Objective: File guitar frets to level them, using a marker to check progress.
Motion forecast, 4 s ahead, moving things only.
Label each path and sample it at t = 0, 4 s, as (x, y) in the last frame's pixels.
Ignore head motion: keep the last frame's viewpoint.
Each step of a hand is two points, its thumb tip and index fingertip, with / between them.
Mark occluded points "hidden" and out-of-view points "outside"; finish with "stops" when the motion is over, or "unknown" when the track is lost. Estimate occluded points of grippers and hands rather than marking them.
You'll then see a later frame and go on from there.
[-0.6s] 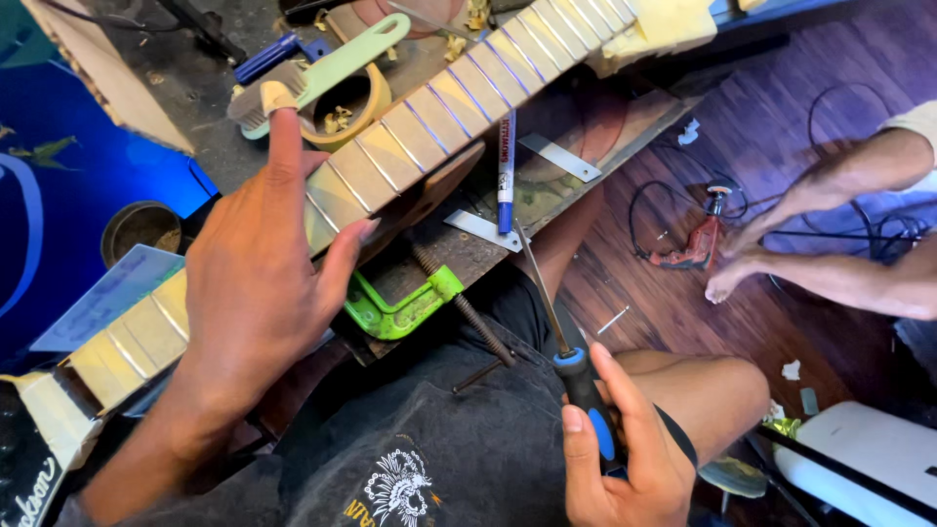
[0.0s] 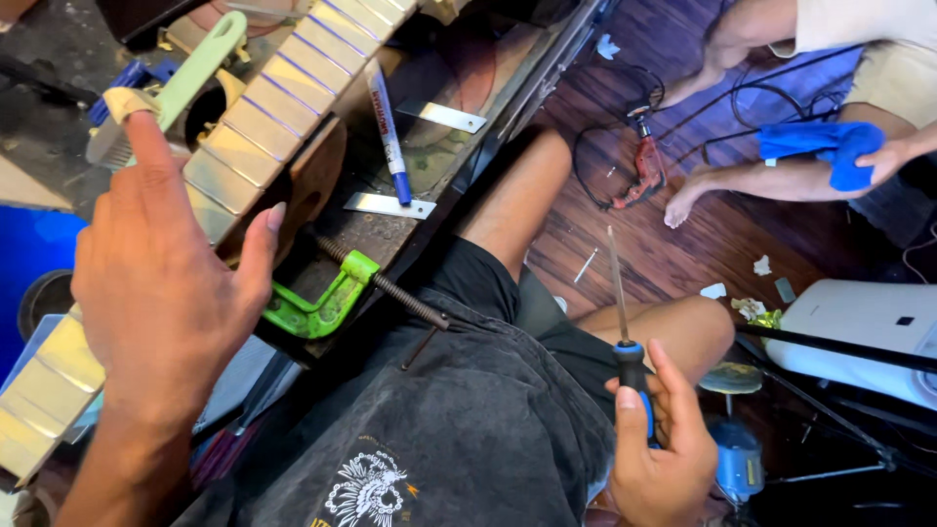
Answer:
left hand: (273, 212)/(136, 111) (193, 211)/(27, 122)
right hand: (630, 390)/(653, 345) (585, 202)/(567, 194)

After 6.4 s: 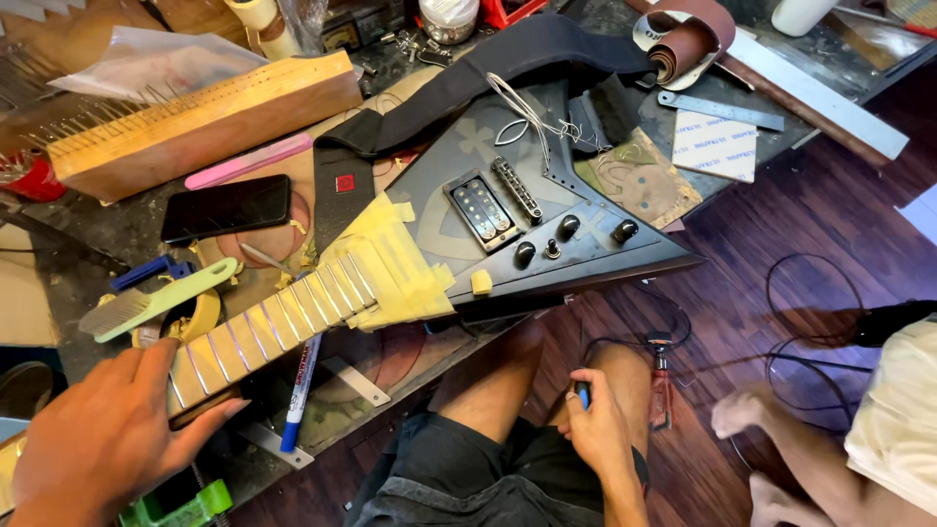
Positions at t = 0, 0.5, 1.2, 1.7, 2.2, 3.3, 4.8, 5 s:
fret file with black and blue handle: (581, 384) (575, 381) (581, 409) (493, 445) (382, 455) (349, 434) (308, 386) (311, 395)
left hand: (235, 406)/(170, 344) (238, 400)/(165, 357) (252, 400)/(179, 347) (256, 403)/(172, 340) (260, 406)/(176, 340) (244, 390)/(287, 347) (249, 402)/(292, 342) (248, 398)/(293, 344)
right hand: (573, 392)/(572, 378) (568, 397)/(568, 382) (579, 450)/(587, 429) (493, 504)/(497, 470) (392, 516)/(395, 453) (359, 486)/(355, 438) (316, 429)/(318, 375) (323, 443)/(322, 388)

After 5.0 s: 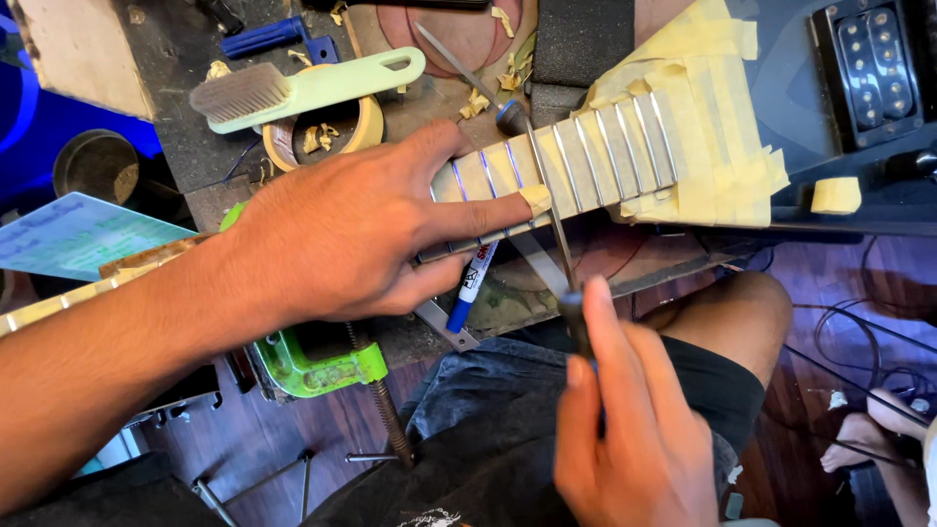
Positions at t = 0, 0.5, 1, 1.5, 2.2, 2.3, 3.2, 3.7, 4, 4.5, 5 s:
fret file with black and blue handle: (572, 294) (580, 327) (558, 246) (557, 239) (567, 285) (575, 307) (582, 347) (559, 256) (581, 339) (558, 236) (554, 234)
left hand: (453, 265)/(524, 206) (454, 265)/(523, 197) (455, 266)/(522, 189) (454, 259)/(519, 192) (450, 260)/(526, 204) (448, 260)/(526, 206) (446, 261)/(521, 203) (453, 261)/(523, 202) (452, 259)/(521, 202) (453, 260)/(519, 187) (452, 259)/(512, 181)
right hand: (590, 364)/(596, 291) (591, 381)/(598, 313) (571, 317)/(586, 240) (563, 332)/(558, 256) (578, 362)/(591, 291) (588, 375)/(598, 306) (595, 395)/(603, 319) (572, 332)/(588, 248) (583, 396)/(593, 319) (571, 314)/(586, 225) (557, 330)/(556, 242)

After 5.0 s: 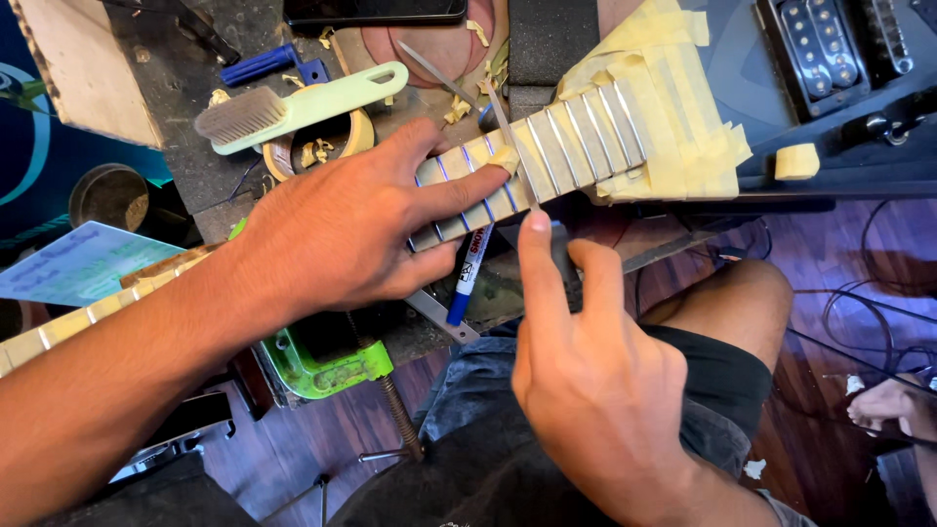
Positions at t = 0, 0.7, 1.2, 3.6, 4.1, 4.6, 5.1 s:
fret file with black and blue handle: (540, 220) (571, 298) (570, 287) hidden hidden (679, 348) (560, 325)
left hand: (448, 253)/(498, 176) (450, 255)/(511, 202) (447, 258)/(513, 201) unknown
right hand: (551, 310)/(542, 226) (576, 362)/(573, 305) (585, 352)/(591, 283) (703, 432)/(670, 384) (673, 433)/(694, 344) (654, 408)/(701, 351) (565, 388)/(581, 327)

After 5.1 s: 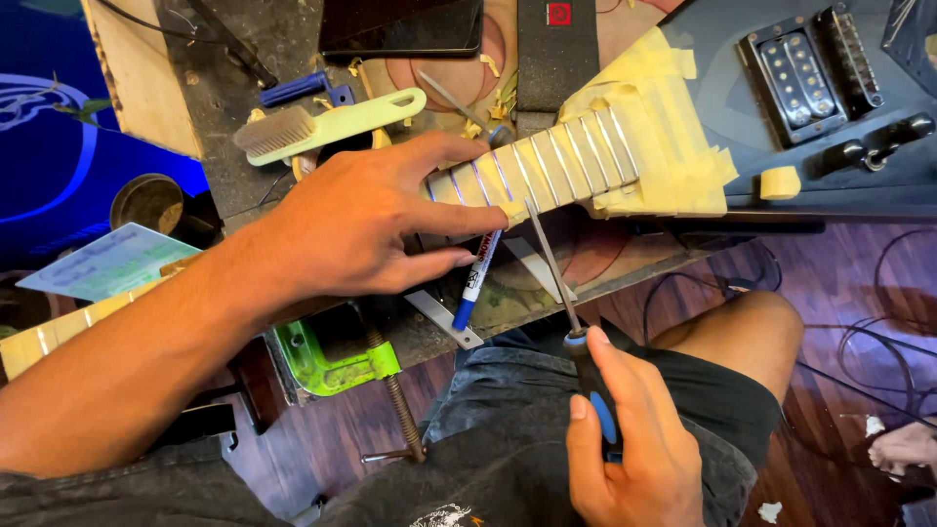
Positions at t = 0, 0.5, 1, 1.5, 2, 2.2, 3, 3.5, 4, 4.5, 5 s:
fret file with black and blue handle: (577, 332) (574, 332) (550, 283) (524, 213) (583, 335) (526, 222) (532, 228) (543, 254) (546, 257) (552, 266) (540, 239)
left hand: (464, 259)/(502, 223) (443, 267)/(500, 218) (446, 269)/(499, 213) (449, 260)/(495, 204) (448, 267)/(504, 212) (447, 264)/(501, 205) (446, 265)/(498, 204) (445, 265)/(498, 203) (448, 263)/(498, 199) (445, 264)/(499, 209) (446, 265)/(490, 190)
right hand: (587, 397)/(598, 333) (593, 389)/(591, 333) (565, 343)/(567, 275) (540, 280)/(543, 200) (613, 393)/(605, 327) (549, 277)/(539, 209) (551, 287)/(541, 215) (562, 308)/(551, 236) (573, 312)/(559, 240) (579, 326)/(566, 252) (576, 296)/(561, 225)

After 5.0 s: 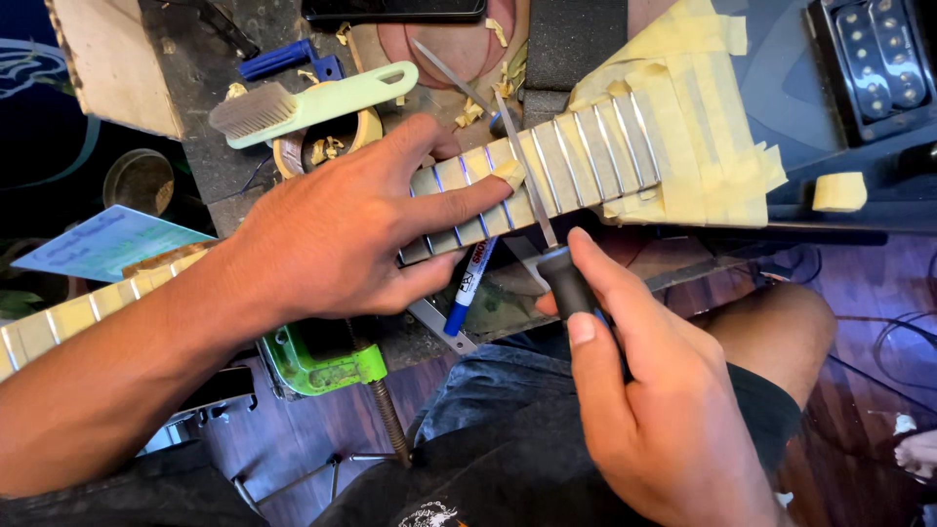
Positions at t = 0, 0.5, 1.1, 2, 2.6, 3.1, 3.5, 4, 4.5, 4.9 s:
fret file with black and blue handle: (553, 250) (564, 238) (551, 270) (577, 346) (580, 343) (597, 338) (584, 342) (565, 270) (633, 271) (591, 349)
left hand: (446, 261)/(505, 184) (445, 263)/(510, 214) (448, 263)/(514, 208) (442, 263)/(514, 214) (444, 258)/(512, 222) (459, 248)/(502, 202) (455, 244)/(504, 222) (451, 247)/(515, 215) (465, 250)/(507, 190) (471, 245)/(466, 198)
right hand: (584, 322)/(580, 237) (590, 311)/(588, 225) (564, 331)/(561, 258) (597, 420)/(597, 339) (605, 413)/(605, 333) (622, 410)/(624, 322) (601, 414)/(604, 326) (584, 336)/(579, 254) (616, 352)/(688, 260) (564, 438)/(645, 359)

